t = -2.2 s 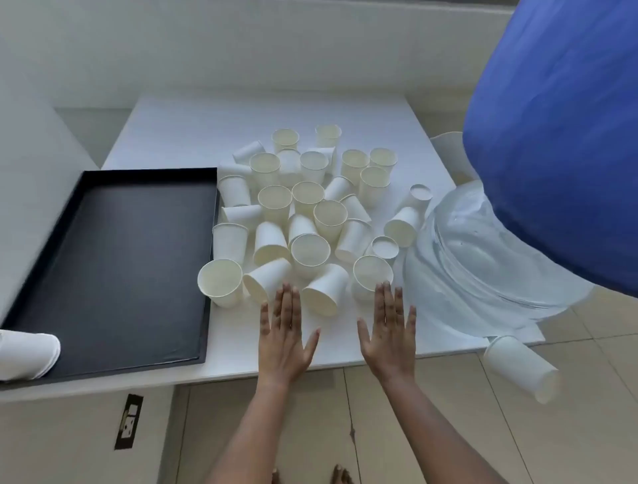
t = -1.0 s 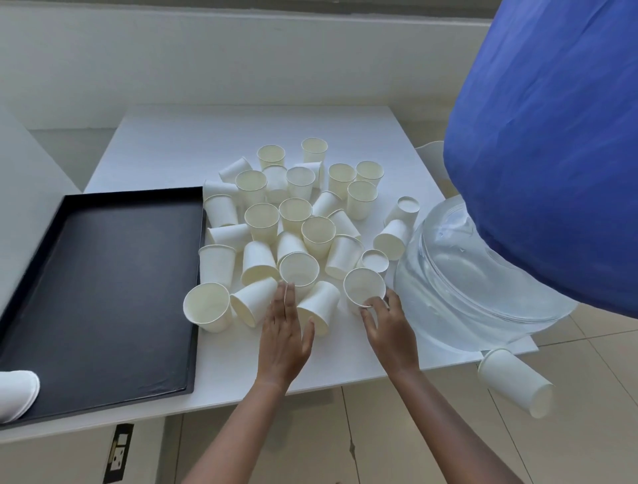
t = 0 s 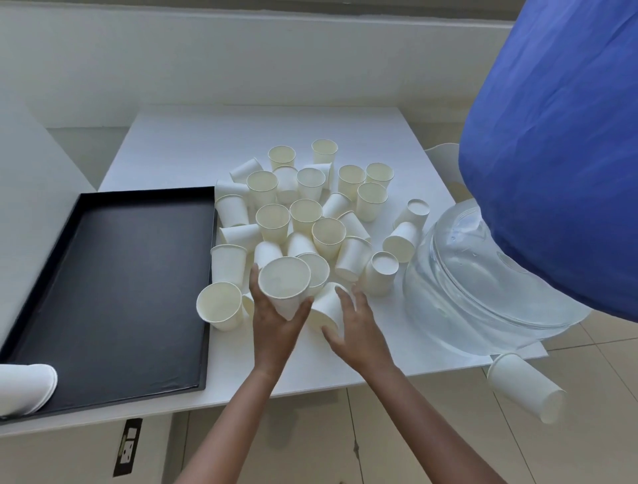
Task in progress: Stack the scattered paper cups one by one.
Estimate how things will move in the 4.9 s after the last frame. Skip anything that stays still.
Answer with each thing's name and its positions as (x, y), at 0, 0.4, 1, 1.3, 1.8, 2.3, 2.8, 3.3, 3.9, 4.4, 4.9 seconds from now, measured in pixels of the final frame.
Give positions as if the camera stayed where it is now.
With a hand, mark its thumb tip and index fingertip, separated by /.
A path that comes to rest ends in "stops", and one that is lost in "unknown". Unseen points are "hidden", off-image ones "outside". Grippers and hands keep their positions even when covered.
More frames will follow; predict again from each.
white paper cup: (285, 285) (290, 295) (342, 308) (341, 303) (337, 312) (387, 322) (443, 350) (417, 316) (371, 265) (365, 283) (270, 255)
white paper cup: (328, 305) (332, 315) (337, 339) (335, 337) (335, 334) (382, 344) (435, 369) (413, 339) (395, 293) hidden hidden
white paper cup: (526, 387) (526, 387) (526, 387) (526, 387) (526, 387) (526, 387) (519, 380) (526, 376) (417, 331) (374, 319) (268, 280)
left hand: (311, 298)/(256, 262) (317, 310)/(261, 270) (355, 334)/(325, 282) (362, 343)/(324, 282) (360, 339)/(317, 275) (406, 352)/(369, 285) (455, 379)/(427, 309) (440, 346)/(395, 276) (404, 286)/(357, 261) (392, 319)/(352, 280) (303, 277)/(246, 239)
right hand: (327, 321)/(338, 284) (352, 314)/(343, 291) (354, 332)/(341, 321) (355, 328)/(341, 314) (358, 328)/(350, 271) (435, 352)/(418, 315) (506, 390)/(527, 356) (521, 391)/(535, 355) (440, 331)/(408, 335) (391, 304)/(359, 305) (320, 324)/(319, 302)

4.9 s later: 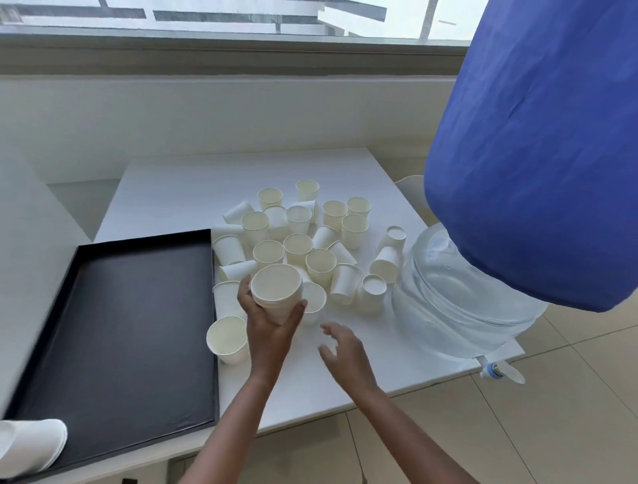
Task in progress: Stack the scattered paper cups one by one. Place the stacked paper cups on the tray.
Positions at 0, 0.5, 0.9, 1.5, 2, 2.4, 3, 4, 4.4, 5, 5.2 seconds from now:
white paper cup: (276, 284) (229, 282) (221, 285) (236, 281) hidden hidden hidden hidden hidden hidden hidden
white paper cup: (278, 306) (227, 306) (218, 307) (236, 299) (233, 298) (198, 297) (188, 301) (222, 303) (232, 302) (203, 293) (158, 311)
white paper cup: (268, 334) (263, 338) (261, 343) (261, 250) (231, 273) (193, 274) (183, 279) hidden hidden hidden hidden
white paper cup: (228, 339) (228, 339) (228, 339) (228, 339) (228, 339) (228, 339) (230, 328) (220, 270) (224, 272) (183, 313) (129, 338)
left hand: (307, 301)/(254, 273) (253, 303)/(202, 271) (245, 305)/(193, 272) (257, 301)/(211, 266) (257, 291)/(197, 263) (226, 289)/(158, 269) (214, 294)/(147, 275) (247, 295)/(186, 263) (255, 289)/(207, 266) (176, 318)/(158, 303) (81, 331)/(83, 325)
right hand: (324, 344)/(320, 324) (281, 338)/(258, 309) (269, 356)/(254, 318) (240, 264)/(273, 226) (221, 294)/(238, 255) (237, 299)/(233, 270) (231, 342)/(242, 336) (220, 287)/(235, 286) (256, 269)/(254, 262) (198, 285)/(184, 310) (142, 307)/(145, 323)

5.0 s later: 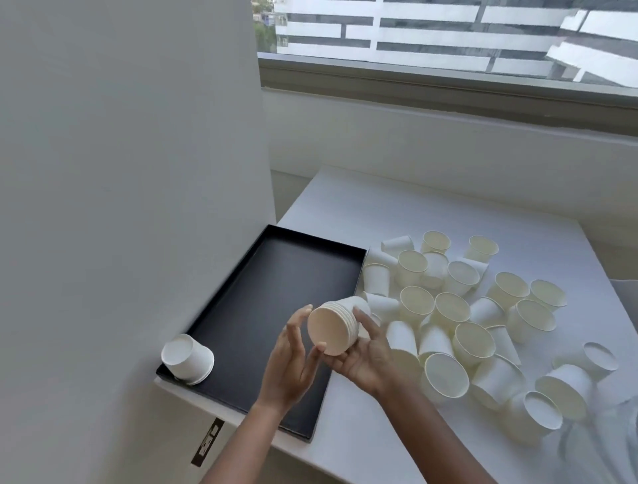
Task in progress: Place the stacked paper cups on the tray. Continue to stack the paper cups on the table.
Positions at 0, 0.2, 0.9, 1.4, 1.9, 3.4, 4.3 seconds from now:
white paper cup: (348, 317) (307, 313) (219, 311) (213, 318) (205, 321) stops
white paper cup: (328, 330) (281, 326) hidden hidden hidden hidden hidden
white paper cup: (364, 330) (364, 330) (364, 330) (364, 330) (364, 330) (380, 347) (378, 353)
white paper cup: (445, 378) (445, 378) (445, 378) (445, 378) (445, 378) (443, 368) (395, 333)
left hand: (326, 337)/(312, 309) (258, 307)/(256, 297) (179, 292)/(198, 281) (204, 306)/(202, 290) (250, 286)/(252, 276) (391, 364)/(372, 318) (393, 369)/(390, 325)
right hand: (349, 310)/(326, 323) (299, 305)/(293, 316) (200, 318)/(224, 293) (197, 333)/(214, 300) (312, 307)/(314, 288) (419, 388)/(423, 371) (396, 348)/(390, 339)

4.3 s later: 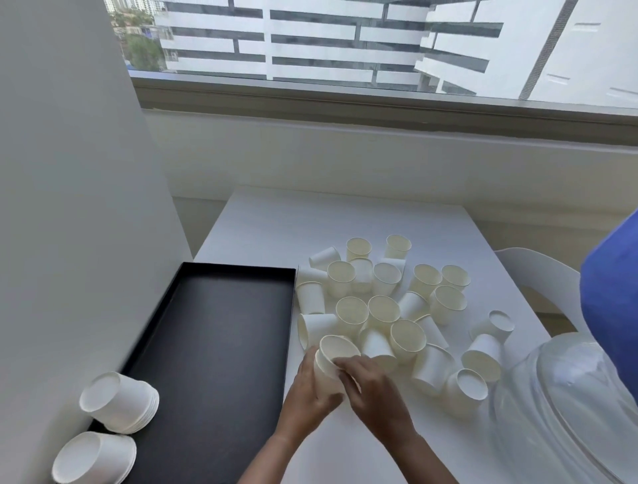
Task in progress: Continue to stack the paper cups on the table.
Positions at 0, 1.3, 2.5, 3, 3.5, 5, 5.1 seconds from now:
white paper cup: (326, 377) (310, 385) (318, 389) (316, 387) (323, 375) (364, 370) (362, 364)
white paper cup: (338, 354) (311, 366) hidden hidden hidden hidden hidden
white paper cup: hidden (339, 354) (327, 366) (325, 365) hidden hidden hidden
white paper cup: (377, 347) hidden (370, 348) (349, 344) (325, 349) (372, 332) (372, 327)
white paper cup: (317, 328) (317, 328) (317, 328) (317, 328) (317, 328) (321, 349) (316, 349)
left hand: (343, 393)/(332, 348) (321, 395)/(299, 344) (332, 400)/(307, 349) (328, 400)/(305, 351) (347, 378)/(322, 345) (321, 336)/(308, 350) (323, 338)/(303, 349)
right hand: (342, 372)/(335, 364) (366, 337)/(351, 320) (368, 352)/(362, 359) (369, 356)/(366, 359) (334, 358)/(328, 354) (349, 353)/(375, 326) (348, 347)/(376, 319)

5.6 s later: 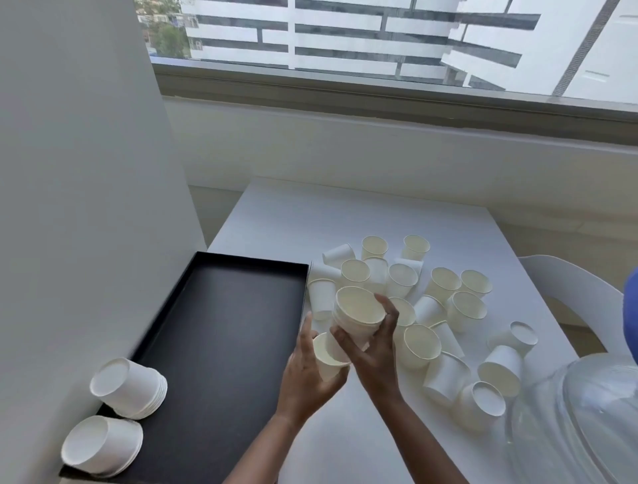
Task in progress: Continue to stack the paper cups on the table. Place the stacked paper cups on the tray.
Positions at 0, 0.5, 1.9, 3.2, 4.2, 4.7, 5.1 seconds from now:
white paper cup: (359, 306) (306, 330) hidden hidden hidden hidden hidden
white paper cup: (329, 356) (301, 362) (198, 386) (147, 439) stops
white paper cup: (419, 346) (419, 346) (419, 346) (419, 346) (419, 344) (376, 374) (373, 388)
left hand: (351, 364)/(310, 312) (323, 362)/(286, 314) (137, 383)/(141, 369) (196, 364)/(204, 351) (354, 385)/(347, 359) (381, 400)/(348, 347) (390, 406)/(359, 349)
right hand: (332, 331)/(371, 295) (301, 352)/(316, 314) (169, 413)/(198, 384) (227, 407)/(230, 377) (422, 361)/(415, 352) (385, 382)/(379, 377) (396, 392)/(390, 383)

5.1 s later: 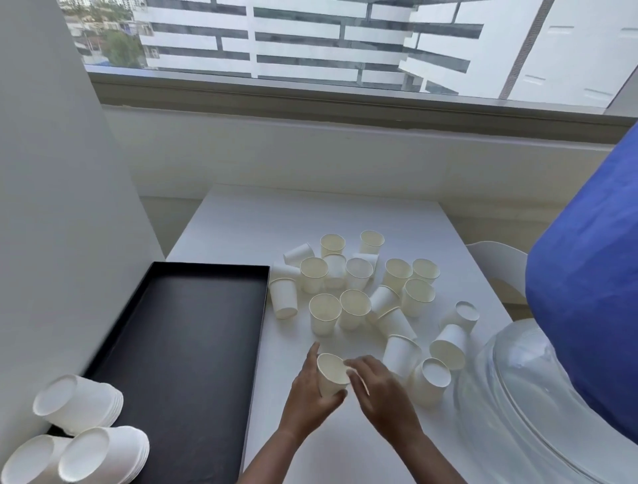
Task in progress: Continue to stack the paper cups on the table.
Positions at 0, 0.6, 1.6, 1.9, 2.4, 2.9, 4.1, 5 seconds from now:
white paper cup: (332, 374) (325, 365) (326, 317) (318, 323) (320, 335) (328, 339) hidden hidden
white paper cup: (430, 381) (428, 383) (344, 336) (329, 345) (319, 354) (328, 359) (274, 344) (286, 342)
white paper cup: (400, 357) (400, 357) (400, 357) (404, 352) (397, 366) (353, 321) (280, 329) hidden
white paper cup: (324, 313) (324, 313) (324, 313) (324, 313) (324, 313) (324, 313) (315, 305) (294, 323)
left hand: (347, 389)/(317, 339) (340, 379)/(308, 332) (347, 327)/(323, 313) (345, 338)/(302, 314) (333, 359)/(298, 315) (339, 362)/(303, 313) (289, 347)/(249, 315) (300, 346)/(276, 314)
right hand: (351, 375)/(346, 367) (422, 379)/(434, 354) (365, 333)/(351, 336) (378, 342)/(385, 334) (385, 365)/(412, 358) (338, 330)/(367, 307) (322, 312)/(311, 299) (321, 313)/(317, 302)

